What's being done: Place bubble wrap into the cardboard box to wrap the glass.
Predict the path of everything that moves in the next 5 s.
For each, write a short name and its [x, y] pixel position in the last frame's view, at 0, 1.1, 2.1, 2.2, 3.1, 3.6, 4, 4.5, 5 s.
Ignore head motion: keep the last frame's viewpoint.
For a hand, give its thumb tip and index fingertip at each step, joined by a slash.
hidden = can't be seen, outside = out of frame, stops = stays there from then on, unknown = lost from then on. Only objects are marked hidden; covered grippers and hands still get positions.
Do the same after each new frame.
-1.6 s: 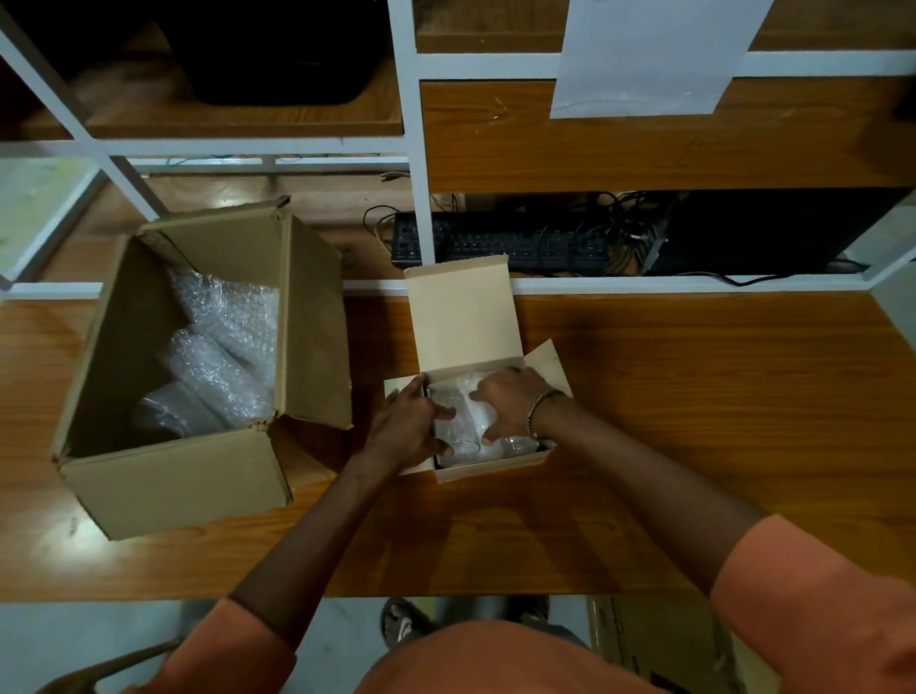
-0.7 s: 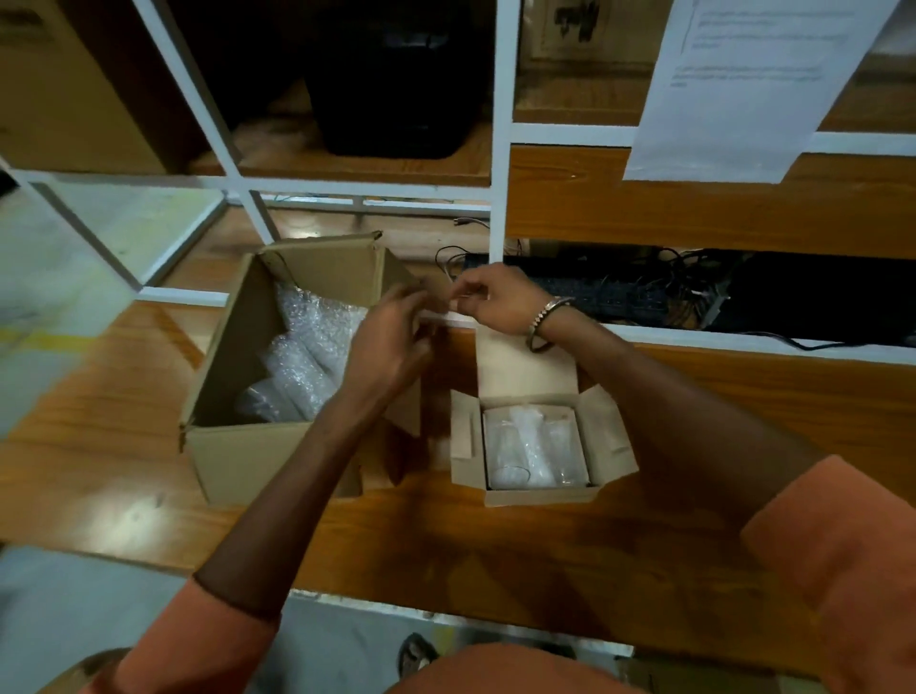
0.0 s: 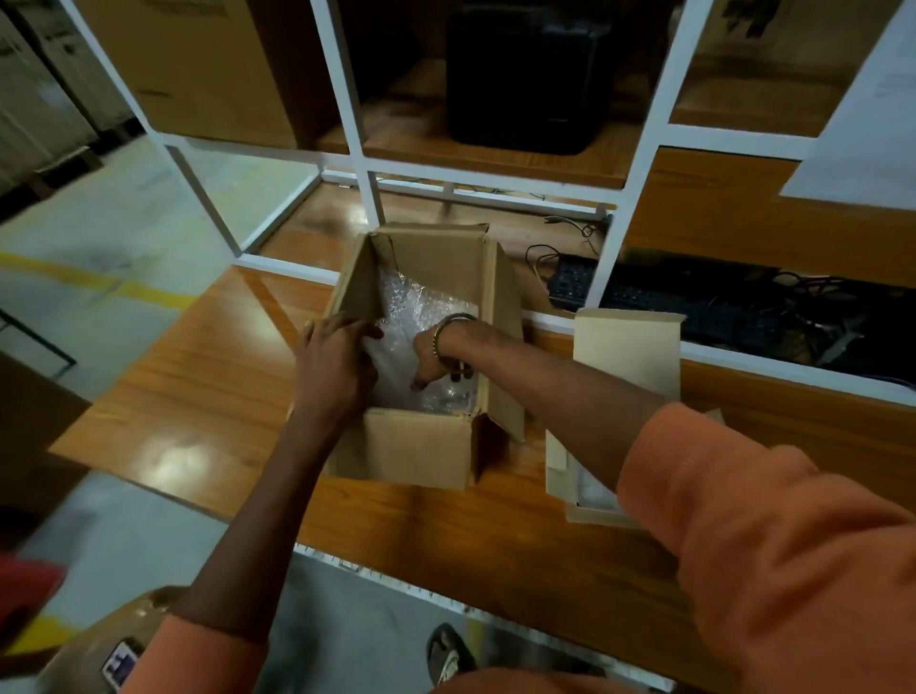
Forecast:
rolled piece of bubble wrap: [404, 369] [597, 320] [674, 459] [675, 462] [650, 465] [640, 472] [649, 467] [650, 455] [647, 467]
left hand: [364, 364]/[376, 340] [614, 324]/[592, 310] [674, 496]/[665, 438] [674, 494]/[661, 439] [641, 457]/[637, 441] [643, 474]/[646, 437] [658, 478]/[661, 435] [653, 473]/[658, 440] [643, 490]/[655, 437]
right hand: [415, 382]/[442, 371] [618, 347]/[597, 321] [690, 455]/[678, 421] [696, 464]/[683, 428] [671, 469]/[672, 443] [644, 445]/[655, 442] [666, 484]/[671, 452] [654, 484]/[681, 448] [679, 495]/[672, 462]

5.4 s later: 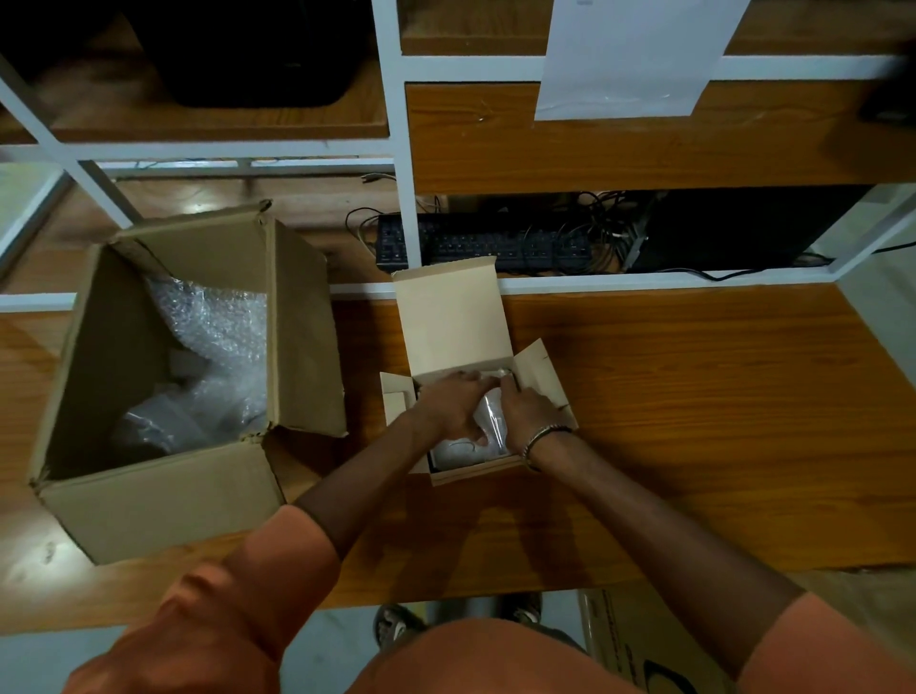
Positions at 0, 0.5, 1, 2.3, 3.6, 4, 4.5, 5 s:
rolled piece of bubble wrap: [492, 415] [492, 415] [497, 413] hidden [507, 443] stops
small crumpled piece of bubble wrap: [162, 421] [162, 421] [162, 421] [178, 403] [453, 324] [474, 395] [496, 383] [510, 393]
left hand: [486, 442]/[496, 378] [485, 442]/[490, 386] [481, 439]/[491, 379] [90, 438]/[66, 394] [441, 329]/[408, 286] [465, 378]/[449, 363] [462, 356]/[462, 364] [478, 383]/[475, 388]
right hand: [511, 422]/[506, 364] [503, 432]/[501, 396] [496, 421]/[497, 370] [163, 394]/[167, 380] [471, 304]/[455, 301] [463, 390]/[468, 376] [497, 387]/[482, 369] [527, 388]/[504, 362]

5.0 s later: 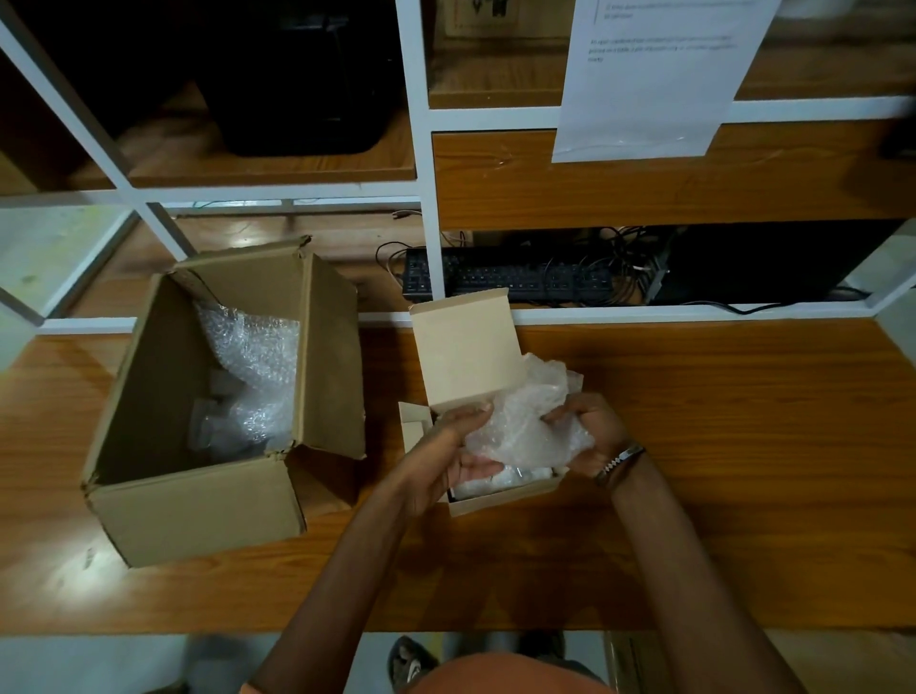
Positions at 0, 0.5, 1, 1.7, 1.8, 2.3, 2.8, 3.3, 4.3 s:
small crumpled piece of bubble wrap: [527, 421] [489, 439] [499, 410] [480, 418] [485, 416] [495, 431] [468, 434] [472, 438] [493, 445]
left hand: [493, 409]/[492, 415] [468, 378]/[470, 371] [489, 412]/[487, 413] [476, 428]/[460, 383] [470, 424]/[460, 385] [501, 464]/[480, 445] [458, 432]/[435, 415] [482, 440]/[462, 433] [490, 433]/[471, 412]
right hand: [542, 416]/[519, 390] [497, 453]/[494, 424] [513, 398]/[501, 390] [475, 424]/[486, 398] [487, 417]/[495, 390] [514, 421]/[511, 394] [470, 441]/[475, 421] [484, 462]/[478, 432] [502, 456]/[488, 412]

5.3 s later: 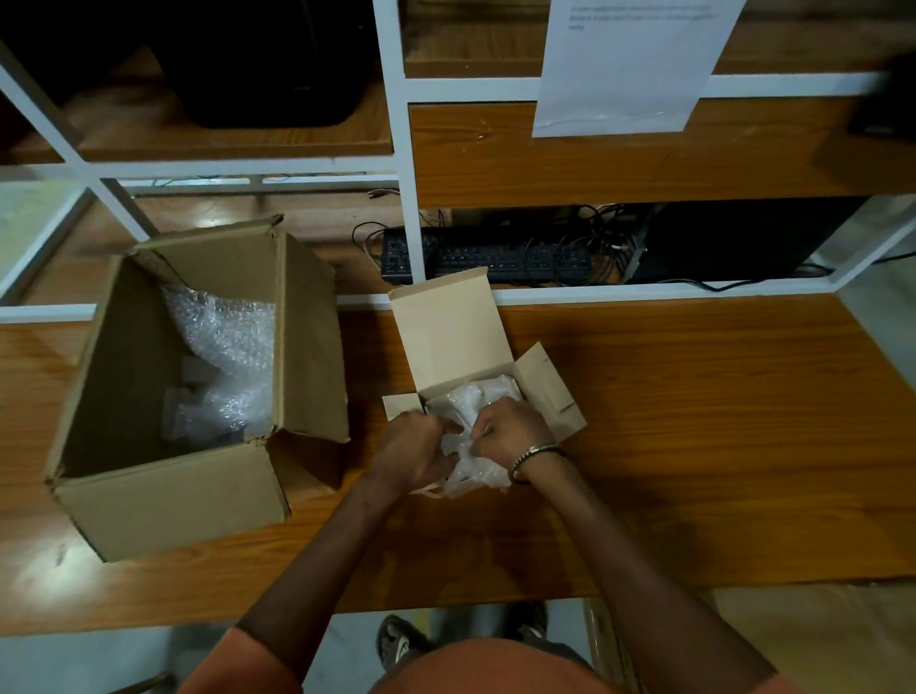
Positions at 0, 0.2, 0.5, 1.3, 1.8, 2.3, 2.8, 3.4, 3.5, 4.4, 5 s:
small crumpled piece of bubble wrap: [465, 455] [467, 456] [470, 453] [466, 443] [463, 438] [466, 437] [457, 443] stops
left hand: [465, 451]/[461, 424] [461, 446]/[460, 423] [460, 435]/[457, 426] [457, 459]/[461, 416] [466, 462]/[462, 417] [459, 440]/[457, 420] [452, 455]/[454, 410] [456, 454]/[445, 418] [458, 452]/[444, 419] [457, 448]/[443, 434] [449, 395]/[444, 369]
right hand: [479, 438]/[475, 443] [479, 437]/[472, 439] [486, 473]/[474, 429] [479, 465]/[470, 423] [466, 459]/[463, 419] [459, 466]/[464, 418] [462, 462]/[468, 420] [453, 452]/[450, 425] [448, 452]/[448, 424] [494, 434]/[490, 400] [486, 393]/[476, 375]

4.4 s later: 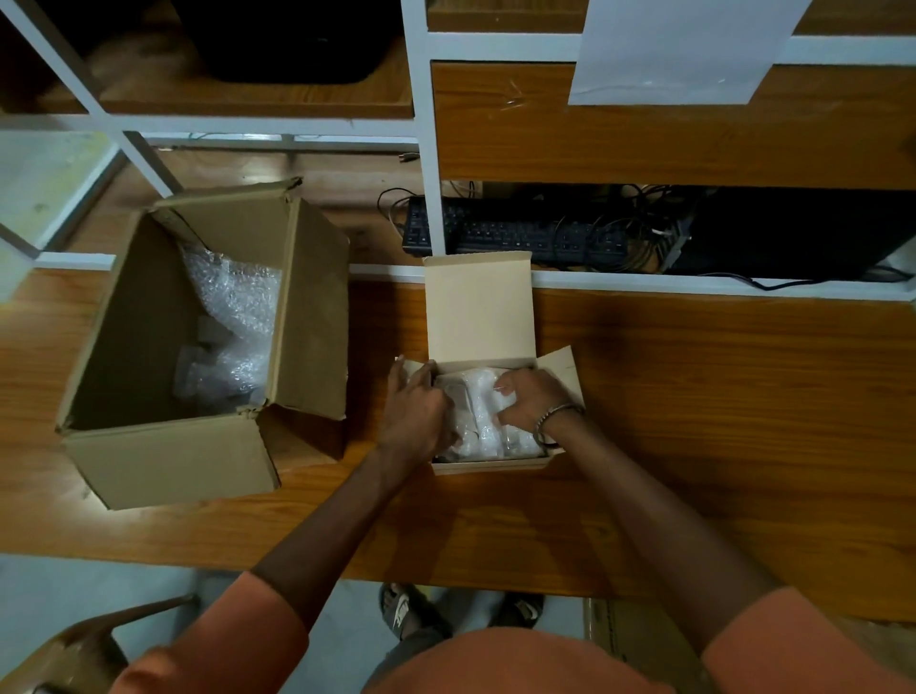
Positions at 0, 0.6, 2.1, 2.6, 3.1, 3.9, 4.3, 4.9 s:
large bubble wrap sheet: [235, 293] [235, 293] [214, 320] [375, 238] [489, 348] [479, 357] [454, 360] [487, 389]
left hand: [458, 434]/[445, 418] [449, 383]/[447, 355] [165, 305]/[143, 295] [356, 306]/[313, 213] [447, 344]/[465, 341] [441, 338]/[450, 338] [407, 325]/[423, 318] [440, 355]/[442, 351]
right hand: [497, 423]/[497, 387] [491, 382]/[483, 361] [179, 277]/[186, 279] [424, 215]/[391, 203] [541, 300]/[538, 299] [534, 251]/[504, 264] [473, 363]/[488, 345] [506, 351]/[517, 320]

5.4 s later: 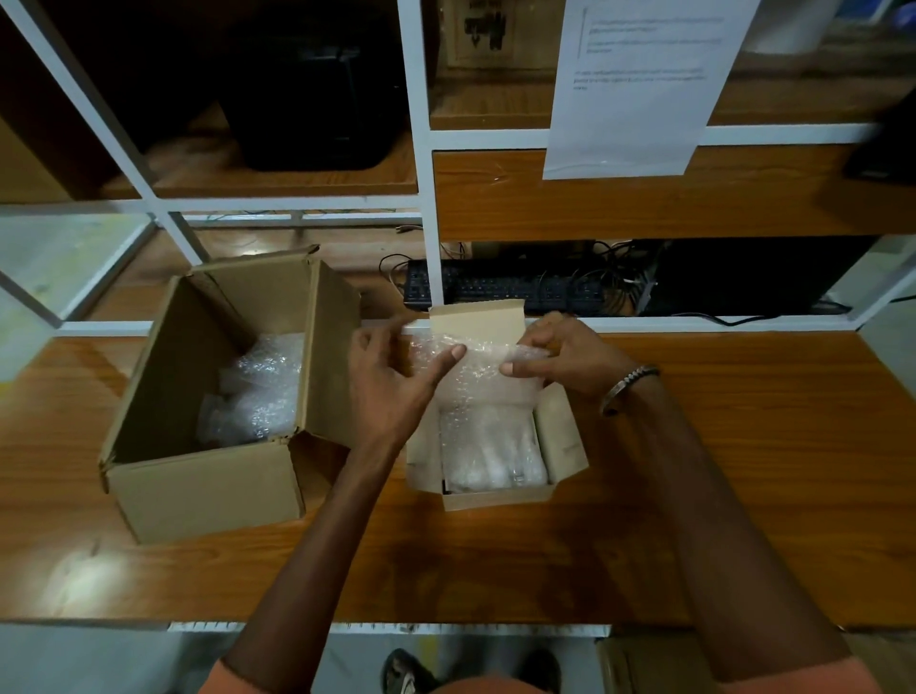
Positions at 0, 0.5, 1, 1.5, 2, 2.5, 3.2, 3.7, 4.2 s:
large bubble wrap sheet: [479, 378] [509, 368] [494, 390] [500, 412] [491, 431] [498, 444] [491, 429] [493, 449] [493, 448]
left hand: [456, 348]/[413, 316] [495, 380]/[483, 373] [460, 401]/[462, 363] [445, 380]/[465, 387] [457, 424]/[433, 390] [486, 447]/[469, 417] [494, 475]/[471, 422] [464, 477]/[470, 431] [469, 481]/[475, 418]
right hand: [501, 366]/[512, 366] [542, 321]/[529, 333] [512, 388]/[506, 363] [542, 392]/[524, 388] [521, 396]/[531, 386] [527, 429]/[525, 392] [478, 441]/[510, 408] [522, 474]/[515, 415] [530, 471]/[520, 412]

